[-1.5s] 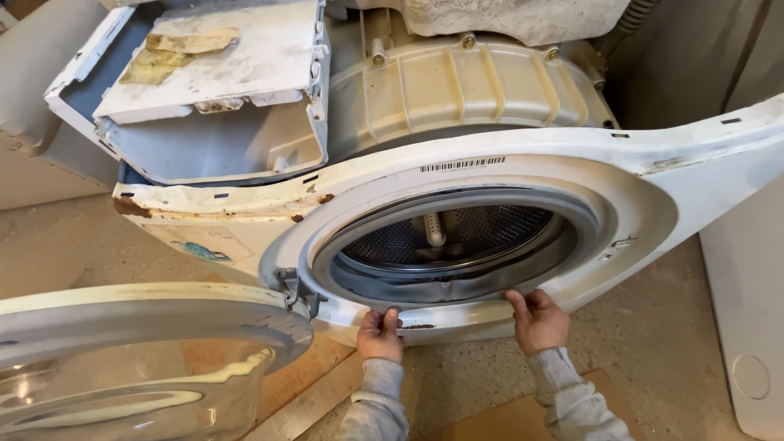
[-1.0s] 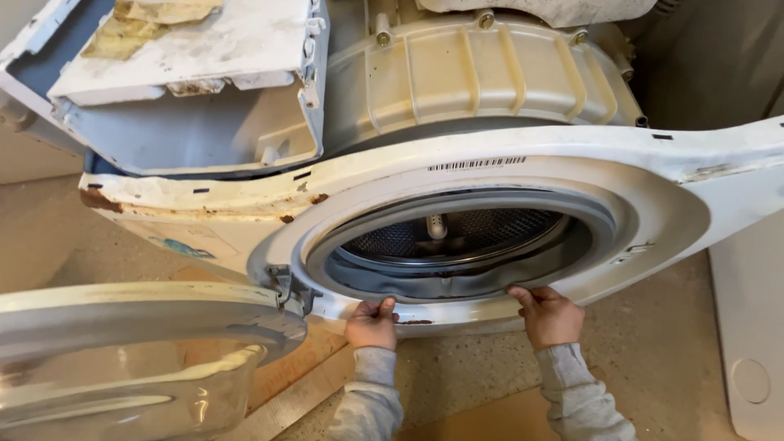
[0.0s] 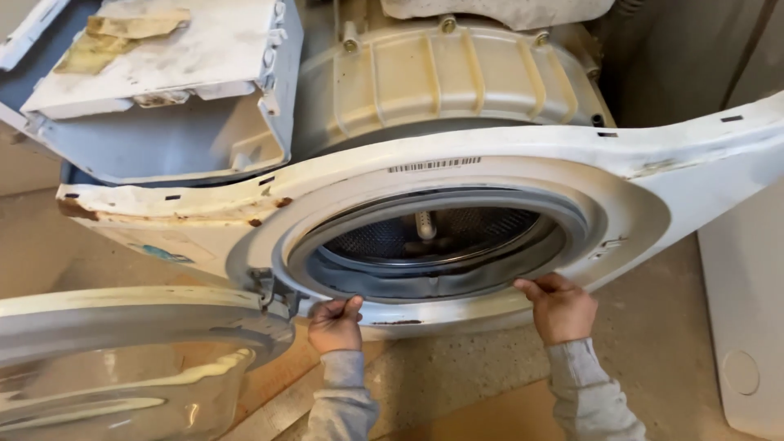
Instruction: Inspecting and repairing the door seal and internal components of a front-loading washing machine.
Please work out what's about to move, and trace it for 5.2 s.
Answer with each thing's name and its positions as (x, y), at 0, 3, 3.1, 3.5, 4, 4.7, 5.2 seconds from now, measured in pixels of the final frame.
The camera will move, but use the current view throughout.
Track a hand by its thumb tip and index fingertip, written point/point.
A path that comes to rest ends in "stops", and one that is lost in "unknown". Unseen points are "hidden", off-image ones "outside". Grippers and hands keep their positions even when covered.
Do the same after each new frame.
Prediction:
grey rubber door seal: (435, 285) (456, 208) (458, 207) (502, 218) (567, 243) (573, 247) (587, 251)
left hand: (359, 304)/(348, 309) (286, 206)/(263, 156) unknown
right hand: (520, 286)/(537, 288) (546, 269)/(558, 265) (546, 266)/(558, 261) (551, 274)/(562, 263) (546, 272)/(556, 270) (562, 273)/(584, 256) (567, 266)/(581, 265)

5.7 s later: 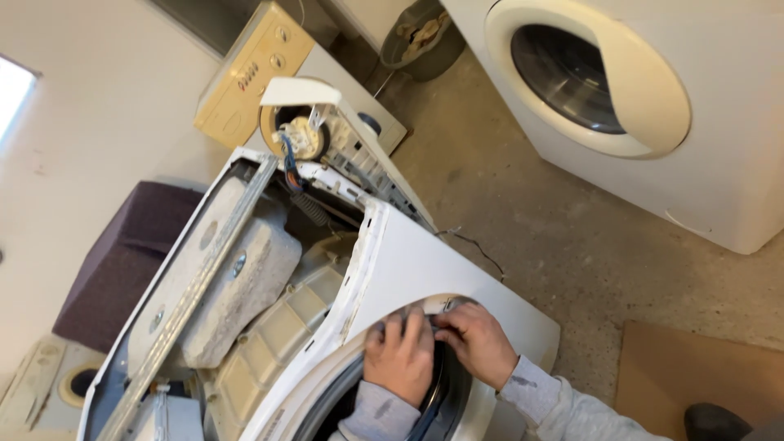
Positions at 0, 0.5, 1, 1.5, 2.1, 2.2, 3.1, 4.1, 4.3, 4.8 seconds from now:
grey rubber door seal: (398, 343) (400, 338) (391, 334) (392, 335) (388, 342) (387, 340) (396, 330) (378, 363) (384, 364) (363, 382)
left hand: (425, 339)/(420, 320) (427, 330)/(425, 317) (383, 380)/(381, 348) (382, 361)/(377, 333) (402, 375)/(395, 363) (400, 370)/(396, 362) (379, 360)/(378, 337) (377, 372)/(373, 361) (381, 374)/(380, 364) (348, 415)/(331, 403)
right hand: (440, 333)/(439, 321) (448, 331)/(446, 323) (416, 343)/(413, 323) (418, 338)/(413, 323) (420, 335)/(421, 325) (419, 335)/(421, 324) (418, 347)/(421, 319) (396, 363)/(394, 350) (400, 360)/(402, 352) (391, 373)/(387, 351)

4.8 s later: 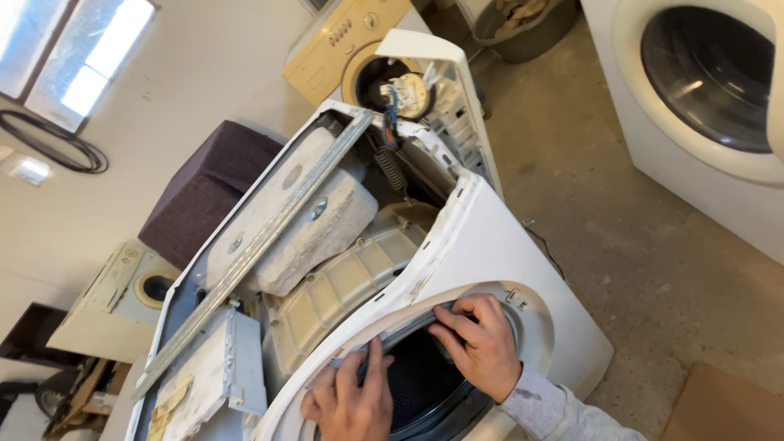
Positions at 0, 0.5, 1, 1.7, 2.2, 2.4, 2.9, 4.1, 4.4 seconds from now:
grey rubber door seal: (407, 331) (403, 341) (404, 335) (394, 341) (371, 358) (367, 360) (344, 379) (331, 427) (327, 438)
left hand: (386, 357)/(373, 340) (387, 369)/(386, 362) (392, 364)/(392, 353) (378, 375)/(373, 354) (356, 379)/(351, 383) (355, 379)/(349, 386) (342, 401)/(320, 392) outside/(320, 438) outside
right hand: (435, 330)/(437, 308) (430, 331)/(429, 313) (432, 334)/(431, 314) (425, 338)/(415, 321) (396, 343)/(387, 335) (396, 343)/(387, 336) (378, 375)/(352, 367) (346, 403)/(325, 412) (350, 410)/(327, 415)

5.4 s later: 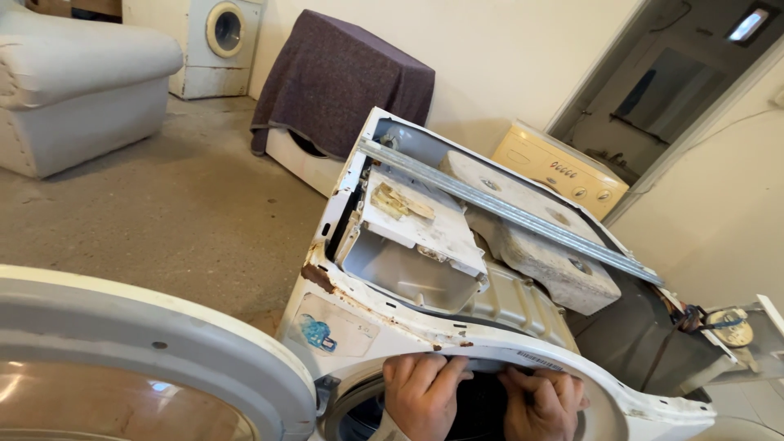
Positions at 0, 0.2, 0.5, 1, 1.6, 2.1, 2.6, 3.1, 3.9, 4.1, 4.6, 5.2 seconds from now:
grey rubber door seal: (485, 366) (474, 365) (431, 373) (410, 380) (410, 373) (342, 406) (341, 422) (342, 419) (333, 414) (335, 412) (338, 412) (331, 407)
left hand: (463, 371)/(464, 364) (445, 380)/(441, 363) (424, 427)/(372, 390) (384, 414)/(369, 381) (381, 408)/(375, 386) (357, 436)/(326, 418) (353, 434)/(327, 411) (346, 425)/(335, 413) (331, 430)/(323, 426) (334, 429)/(327, 422) (330, 432)/(324, 399) (330, 427)/(329, 421)
right hand: (504, 379)/(513, 374) (502, 383)/(510, 368) (471, 387)/(485, 366) (439, 381)/(444, 364) (445, 366)/(451, 355) (383, 407)/(356, 383) (352, 429)/(325, 414) (347, 432)/(335, 424) (369, 423)/(337, 409) (365, 417)/(331, 402) (359, 427)/(347, 418) (353, 412)/(329, 398)

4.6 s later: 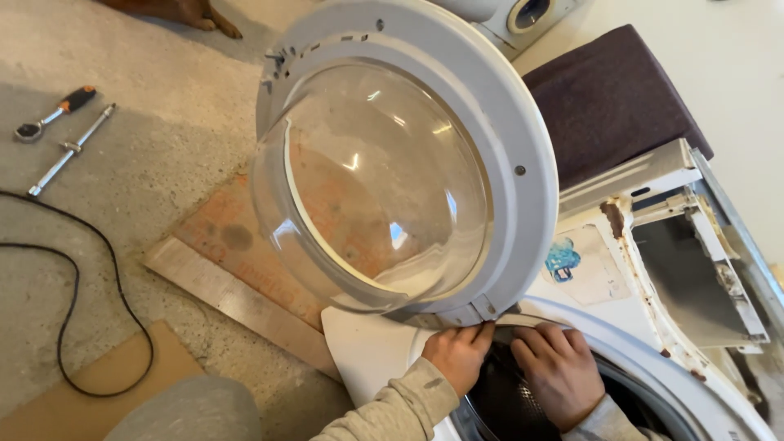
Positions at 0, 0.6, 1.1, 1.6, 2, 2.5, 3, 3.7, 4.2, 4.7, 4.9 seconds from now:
grey rubber door seal: (505, 334) (493, 328) (497, 319) (505, 323) (510, 324) (510, 325) (497, 327) (523, 320) (526, 320) (524, 322) (533, 316)
left hand: (476, 344)/(491, 318) (474, 341)/(475, 337) (476, 339)/(484, 323) (479, 335)/(481, 320) (479, 333)/(484, 313) (482, 346)/(490, 328) (508, 387)/(482, 327) (515, 331)/(511, 325) (521, 341)/(503, 315) (519, 365)/(490, 319) (517, 367)/(517, 318)
right hand: (524, 357)/(520, 342) (516, 344)/(505, 320) (523, 325)/(510, 307) (524, 331)/(531, 323) (527, 324)/(532, 311) (535, 313)/(533, 306) (522, 325)/(518, 309) (562, 345)/(550, 312) (555, 344)/(546, 327) (562, 332)/(549, 323) (560, 333)/(555, 321)

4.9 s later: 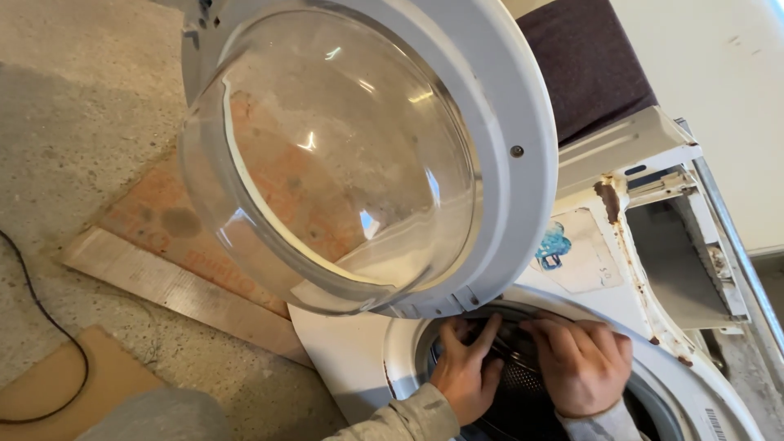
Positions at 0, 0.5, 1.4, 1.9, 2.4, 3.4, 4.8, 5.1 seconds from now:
grey rubber door seal: (512, 315) (533, 322) (569, 342) (588, 356) (618, 397) outside outside (465, 440)
white washing machine front panel: (612, 312) (612, 312) (612, 312) (612, 312) (612, 312) outside (551, 428) (508, 425)
left hand: (493, 366)/(496, 315) (500, 377)/(507, 325) (517, 385)/(523, 326) (523, 391)/(531, 326) (517, 380)/(534, 331) (644, 430)/(663, 429) (443, 369)/(440, 357) (436, 363)/(406, 355)
right hand: (540, 335)/(535, 323) (560, 347)/(566, 330) (613, 376)/(617, 374) (644, 411)/(663, 409) outside outside outside outside

